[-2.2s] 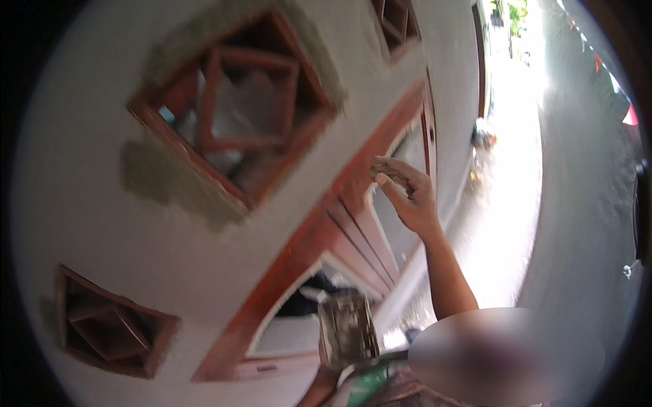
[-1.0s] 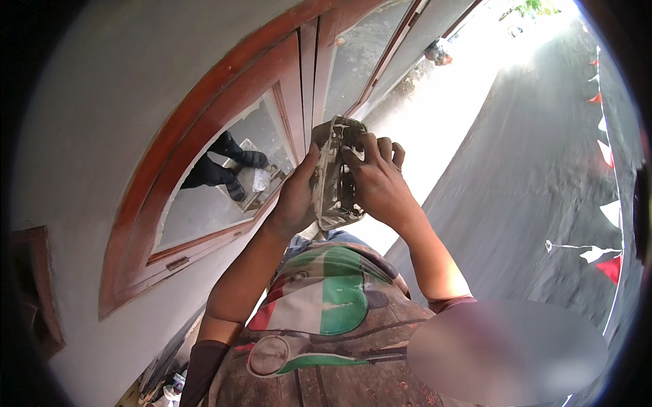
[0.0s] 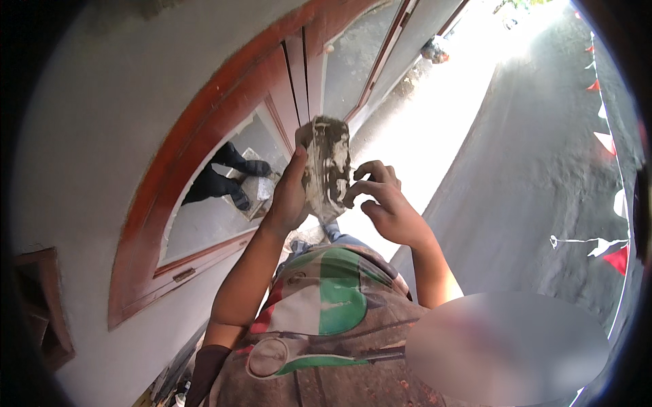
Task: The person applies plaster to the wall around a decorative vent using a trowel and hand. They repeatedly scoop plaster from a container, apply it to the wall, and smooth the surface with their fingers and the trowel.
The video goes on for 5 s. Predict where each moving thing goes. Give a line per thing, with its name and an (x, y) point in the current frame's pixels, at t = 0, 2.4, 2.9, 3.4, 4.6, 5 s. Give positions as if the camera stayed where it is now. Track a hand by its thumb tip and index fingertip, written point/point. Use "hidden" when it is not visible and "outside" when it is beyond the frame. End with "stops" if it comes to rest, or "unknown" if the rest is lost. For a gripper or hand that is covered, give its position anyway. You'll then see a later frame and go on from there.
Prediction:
plaster-smeared rectangular plastic container: (326, 168) hidden hidden (300, 199) (312, 204) (312, 199)

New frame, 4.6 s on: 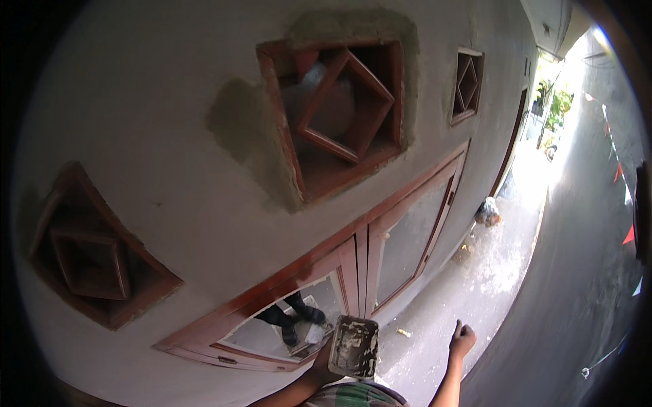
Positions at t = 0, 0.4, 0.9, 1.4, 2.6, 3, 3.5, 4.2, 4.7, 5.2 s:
plaster-smeared rectangular plastic container: (354, 347) (354, 343) (352, 349) (375, 334) (351, 336) (352, 336) (362, 341) (349, 342) (337, 344) (335, 345)
left hand: (341, 330)/(365, 330) (340, 327)/(364, 328) (339, 336)/(362, 334) (365, 322)/(387, 321) (333, 321)/(358, 319) (337, 322)/(360, 321) (347, 325)/(370, 324) (331, 327)/(354, 326) (318, 328)/(345, 326) (316, 329)/(343, 328)
right hand: (461, 324)/(460, 333) (455, 310)/(454, 321) (442, 341)/(449, 324) (444, 318)/(445, 318) (384, 67)/(389, 45) (361, 43)/(389, 42) (362, 27)/(391, 34) (240, 62)/(317, 25) (252, 78)/(312, 49) (303, 76)/(328, 50)

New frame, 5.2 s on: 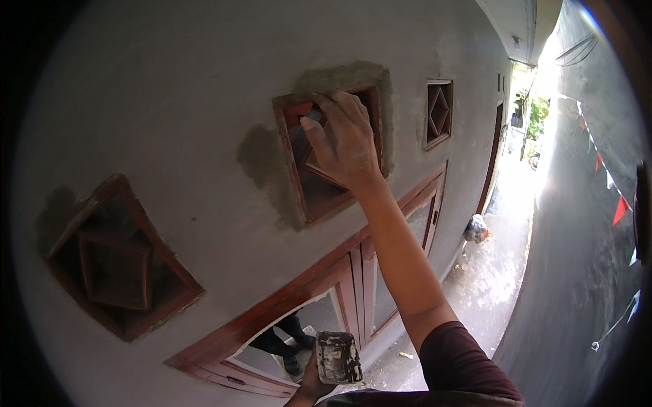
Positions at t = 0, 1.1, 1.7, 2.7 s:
right hand: (303, 122)/(320, 101) (287, 135)/(300, 85) (322, 108)/(345, 80) (334, 98)/(354, 74)

